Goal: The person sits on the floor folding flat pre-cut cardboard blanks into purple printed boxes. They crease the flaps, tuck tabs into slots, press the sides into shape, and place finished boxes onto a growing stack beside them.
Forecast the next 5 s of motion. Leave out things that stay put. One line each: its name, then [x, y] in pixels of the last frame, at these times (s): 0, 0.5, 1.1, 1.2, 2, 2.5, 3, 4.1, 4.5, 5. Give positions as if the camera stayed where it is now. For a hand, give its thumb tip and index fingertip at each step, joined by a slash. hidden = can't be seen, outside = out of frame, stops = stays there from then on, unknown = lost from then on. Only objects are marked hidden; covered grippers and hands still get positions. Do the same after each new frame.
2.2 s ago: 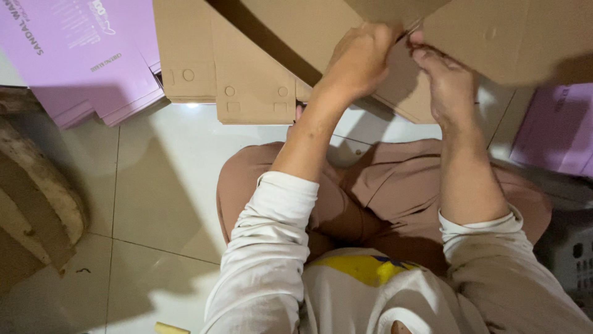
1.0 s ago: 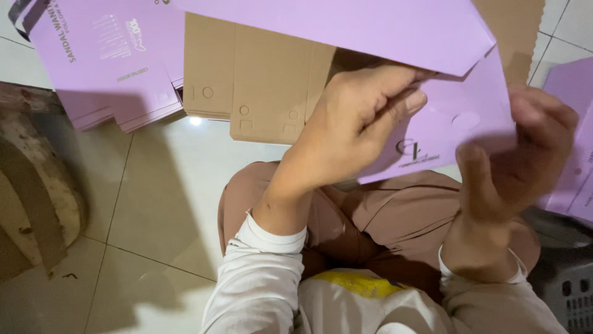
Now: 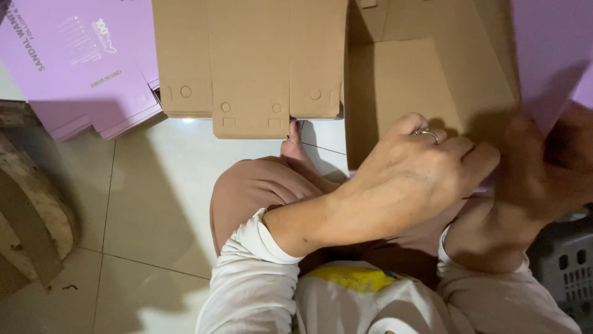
purple cardboard shoe box with brown interior: [445, 88] [440, 47] [395, 28] [390, 26] [386, 33] [390, 37] [390, 39] [392, 45] [391, 43] [384, 43]
left hand: [460, 172]/[466, 163] [444, 121]/[467, 112] [394, 65]/[414, 45] [385, 66]/[402, 48] [386, 53]/[386, 52] [401, 59]/[390, 56] [387, 55]/[383, 55] [391, 63]/[388, 67] [394, 64]/[391, 66] [393, 69]/[398, 64]
right hand: [525, 122]/[521, 112] [509, 76]/[498, 93] [417, 61]/[426, 57] [406, 65]/[418, 57] [400, 68]/[396, 70] [404, 81]/[401, 71] [400, 84]/[399, 81] [393, 91]/[392, 86] [397, 85]/[395, 84] [398, 87]/[402, 78]

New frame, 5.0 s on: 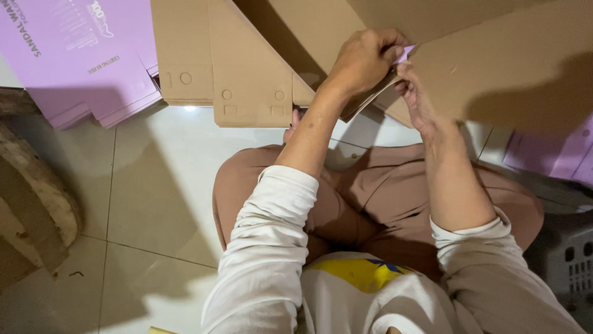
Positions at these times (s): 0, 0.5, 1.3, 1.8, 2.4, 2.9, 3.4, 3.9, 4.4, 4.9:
purple cardboard shoe box with brown interior: [389, 23] [387, 19] [383, 21] [385, 20] [384, 23] [383, 23] [385, 28] [384, 25] [384, 12] [384, 19]
left hand: [398, 51]/[403, 46] [390, 57]/[403, 53] [396, 61]/[406, 46] [396, 62]/[402, 49] [393, 63]/[403, 52] [395, 65]/[400, 57] [394, 67]/[398, 62] [387, 73]/[400, 58] [385, 54]/[406, 53] [388, 64]/[397, 60]
right hand: [403, 70]/[407, 61] [404, 65]/[408, 57] [406, 64]/[402, 57] [405, 67]/[406, 55] [405, 73]/[403, 64] [403, 77]/[405, 67] [400, 76]/[404, 66] [412, 75]/[407, 71] [418, 63]/[414, 57] [434, 58]/[413, 62]

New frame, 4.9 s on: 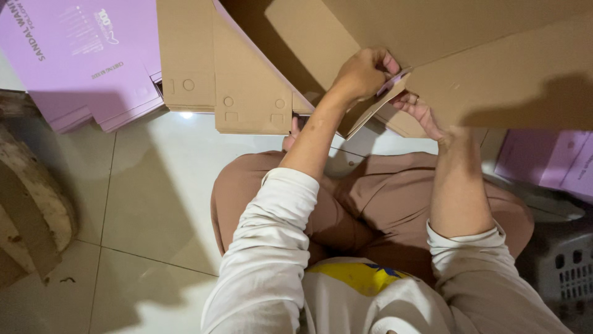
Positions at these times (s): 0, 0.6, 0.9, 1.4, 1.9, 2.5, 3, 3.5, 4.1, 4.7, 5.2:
purple cardboard shoe box with brown interior: [380, 35] [385, 40] [388, 32] [401, 20] [401, 19] [409, 5] [413, 14] [418, 27] [379, 22] [364, 20] [361, 21]
left hand: [384, 77]/[393, 73] [398, 83]/[400, 74] [386, 72]/[395, 62] [391, 67]/[400, 62] [386, 67]/[399, 66] [329, 43]/[340, 29] [387, 73]/[396, 60] [351, 76]/outside [337, 51]/[333, 45] [300, 49]/[292, 24] [320, 11]/[250, 26]
right hand: [427, 72]/[408, 76] [434, 72]/[417, 72] [458, 68]/[452, 62] [416, 75]/[430, 52] [412, 73]/[418, 59] [441, 66]/[460, 27] [405, 83]/[450, 31] [406, 79]/[442, 44] [378, 85]/[437, 21] [381, 81]/[394, 22] [383, 86]/[394, 26]

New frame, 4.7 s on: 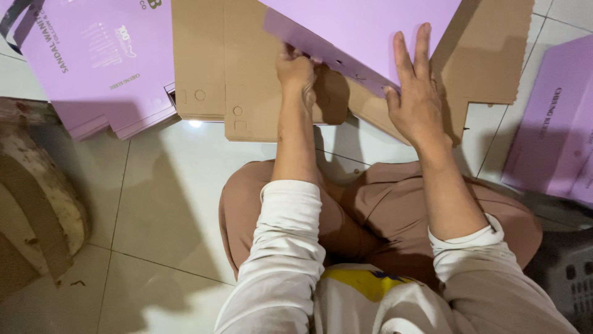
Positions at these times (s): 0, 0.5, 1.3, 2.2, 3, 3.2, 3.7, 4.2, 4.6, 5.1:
purple cardboard shoe box with brown interior: [371, 32] [368, 33] [434, 57] [435, 9] [416, 37] [439, 43] [455, 33] [407, 51] [418, 71] [418, 66]
left hand: [309, 60]/[301, 37] [328, 24]/[261, 39] [372, 58]/[341, 20] [417, 92]/[425, 46] [317, 53]/outside [356, 64]/outside [387, 51]/outside [355, 39]/outside [351, 54]/outside [367, 120]/outside
right hand: [388, 90]/[401, 34] [390, 96]/[401, 38] [513, 60]/[531, 44] [419, 65]/[419, 70] [497, 53]/[517, 45] [527, 64]/[525, 52] outside [580, 56]/[590, 36] [556, 44]/[570, 21] [550, 64]/outside

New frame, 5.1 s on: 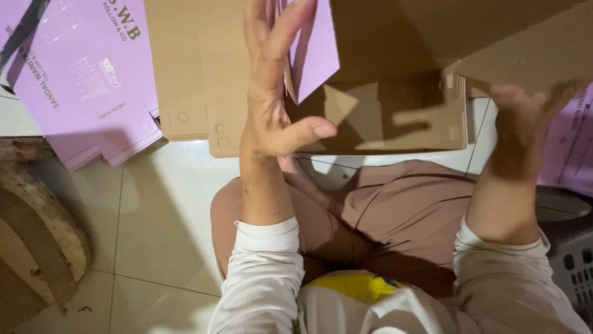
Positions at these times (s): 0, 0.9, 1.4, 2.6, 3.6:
purple cardboard shoe box with brown interior: [385, 74] [392, 73] [402, 72] [398, 79] [398, 80]
left hand: [336, 131]/[300, 20] [300, 105]/[326, 39] [333, 100]/[334, 38] [341, 113]/[344, 50] [351, 119]/[349, 52]
right hand: [515, 59]/[569, 20] [476, 110]/[491, 52] [477, 105]/[499, 33] [492, 115]/[511, 49] [501, 113]/[514, 61]

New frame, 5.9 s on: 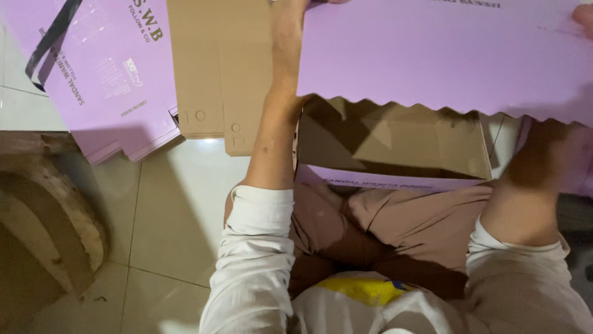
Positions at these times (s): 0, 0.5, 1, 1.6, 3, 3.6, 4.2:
left hand: [348, 27]/outside [319, 46]/[325, 19] [313, 15]/[303, 21] [306, 28]/[313, 3] [325, 54]/outside [321, 56]/[298, 7] [337, 28]/[343, 23]

